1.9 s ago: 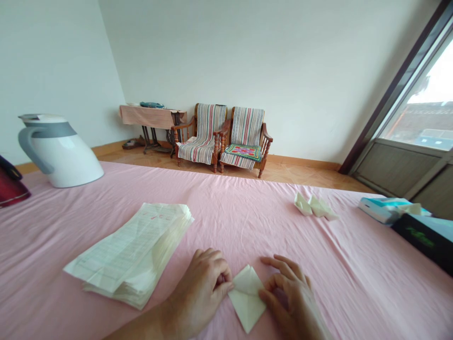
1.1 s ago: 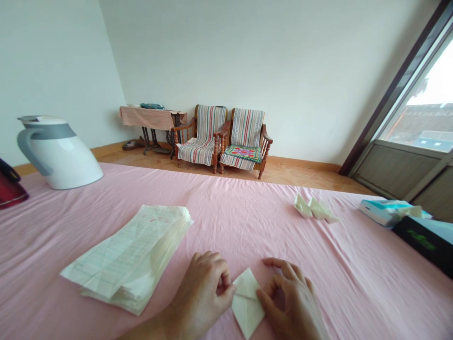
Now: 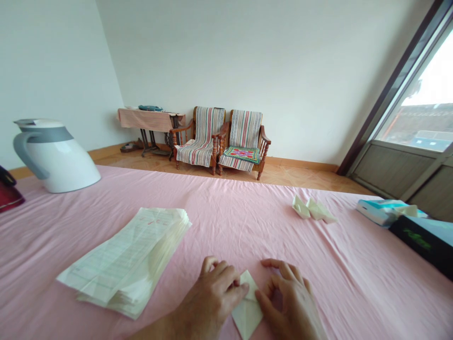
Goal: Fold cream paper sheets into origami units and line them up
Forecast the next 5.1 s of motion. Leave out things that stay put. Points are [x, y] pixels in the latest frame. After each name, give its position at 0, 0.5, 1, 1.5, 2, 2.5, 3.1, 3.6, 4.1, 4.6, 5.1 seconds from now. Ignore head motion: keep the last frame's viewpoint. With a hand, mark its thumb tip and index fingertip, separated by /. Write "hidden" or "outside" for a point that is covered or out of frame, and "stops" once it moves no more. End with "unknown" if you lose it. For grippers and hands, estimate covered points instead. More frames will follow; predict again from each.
left hand: [242, 298]/[247, 299] [243, 318]/[257, 293] [243, 321]/[253, 298] [240, 318]/[254, 297] [221, 287]/[227, 291] [226, 288]/[225, 293] [219, 289]/[225, 289] [214, 288]/[226, 291] [220, 279]/[232, 285] [239, 314]/[247, 308] [239, 310]/[244, 317]
right hand: [262, 289]/[267, 305] [284, 292]/[269, 289] [269, 312]/[254, 298] [284, 314]/[261, 301] [268, 319]/[251, 311] [259, 313]/[240, 289] [256, 316]/[235, 289] [242, 309]/[227, 288] [255, 313]/[237, 289] [261, 319]/[246, 297] [261, 310]/[254, 316]

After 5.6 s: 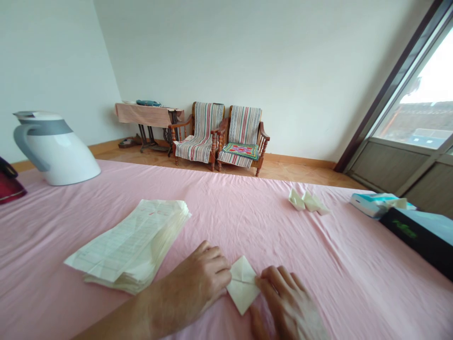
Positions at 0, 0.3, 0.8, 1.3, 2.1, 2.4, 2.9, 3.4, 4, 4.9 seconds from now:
left hand: [228, 287]/[225, 292] [231, 279]/[233, 288] [234, 272]/[234, 277] [234, 273]/[235, 275] [238, 277]/[241, 292] [239, 281]/[241, 295] [233, 273]/[237, 285] [233, 271]/[239, 275] [222, 279]/[233, 284] [229, 284]/[233, 292]
right hand: [264, 302]/[258, 298] [260, 296]/[255, 288] [253, 272]/[260, 291] [258, 278]/[249, 270] [260, 273]/[248, 281] [262, 275]/[253, 284] [266, 275]/[255, 268] [245, 303]/[242, 274] [246, 295]/[246, 277] [260, 290]/[255, 292]

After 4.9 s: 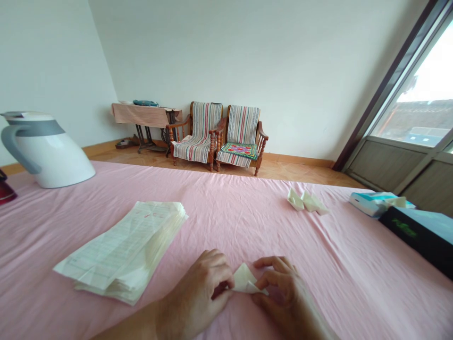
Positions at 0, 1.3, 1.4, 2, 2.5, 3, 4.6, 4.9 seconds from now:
left hand: [227, 289]/[231, 298] [229, 284]/[224, 288] [229, 284]/[224, 288] [229, 282]/[225, 286] [244, 289]/[247, 298] [245, 290]/[243, 298] [243, 290]/[237, 298] [246, 289]/[240, 296]
right hand: [259, 294]/[254, 297] [258, 280]/[261, 293] [258, 280]/[262, 292] [257, 278]/[261, 291] [258, 277]/[261, 290] [265, 287]/[264, 292] [280, 310]/[258, 287] [269, 298]/[261, 290]

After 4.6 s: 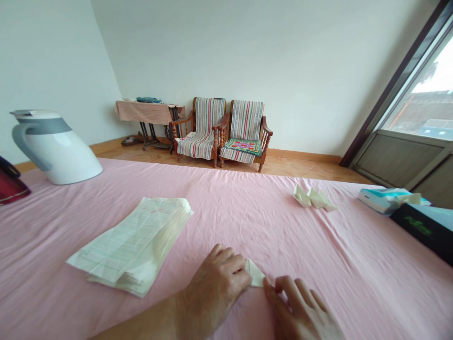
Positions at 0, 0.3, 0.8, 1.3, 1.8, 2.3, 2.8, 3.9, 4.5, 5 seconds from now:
left hand: [249, 285]/[244, 293] [252, 284]/[246, 291] [251, 279]/[247, 289] [246, 282]/[245, 291] [251, 289]/[252, 295] [252, 292]/[253, 296] [251, 293]/[257, 289] [238, 276]/[248, 283] [231, 285]/[240, 293] [224, 269]/[229, 291]
right hand: [287, 305]/[264, 282] [275, 293]/[267, 285] [272, 281]/[269, 281] [271, 286]/[269, 286] [266, 280]/[266, 284] [265, 278]/[268, 281] [270, 276]/[266, 275] [272, 303]/[246, 286] [260, 298]/[239, 275] [258, 293]/[230, 273]

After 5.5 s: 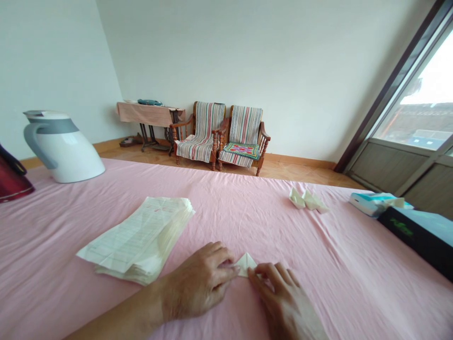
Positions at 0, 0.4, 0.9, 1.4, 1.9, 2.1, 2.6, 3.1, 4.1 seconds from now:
small folded cream origami paper: [246, 266] [246, 267] [247, 267] [246, 268] [246, 264] [247, 264] [246, 263] [245, 266] [242, 244]
left hand: [231, 277]/[244, 280] [230, 277]/[230, 289] [235, 278]/[234, 274] [237, 280]/[239, 275] [238, 273]/[238, 279] [239, 277]/[248, 275] [233, 274]/[244, 282] [234, 274]/[233, 281] [227, 244]/[228, 251]
right hand: [267, 290]/[248, 274] [279, 293]/[261, 280] [276, 285]/[263, 280] [263, 282]/[257, 280] [263, 285]/[250, 275] [259, 288]/[244, 273] [253, 293]/[242, 279] [257, 281]/[250, 275] [257, 255]/[245, 253]

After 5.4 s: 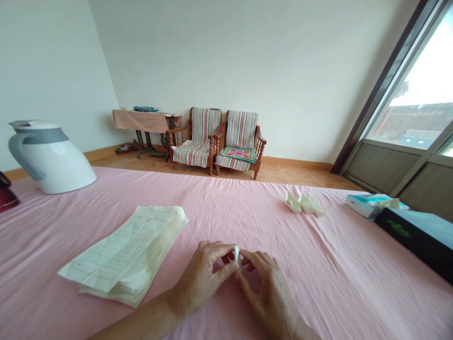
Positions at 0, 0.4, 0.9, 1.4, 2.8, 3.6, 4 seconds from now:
small folded cream origami paper: [237, 257] [238, 254] [243, 252] [248, 261] [249, 272] [246, 281] [245, 278]
left hand: [240, 263]/[244, 253] [242, 260]/[249, 257] [246, 261]/[253, 256] [247, 266]/[255, 258] [243, 278]/[256, 262] [240, 278]/[254, 279] [239, 286]/[248, 285]
right hand: [239, 271]/[236, 259] [239, 269]/[235, 255] [242, 268]/[238, 257] [245, 274]/[241, 274] [249, 271]/[240, 267] [262, 284]/[242, 274] [263, 293]/[242, 282]

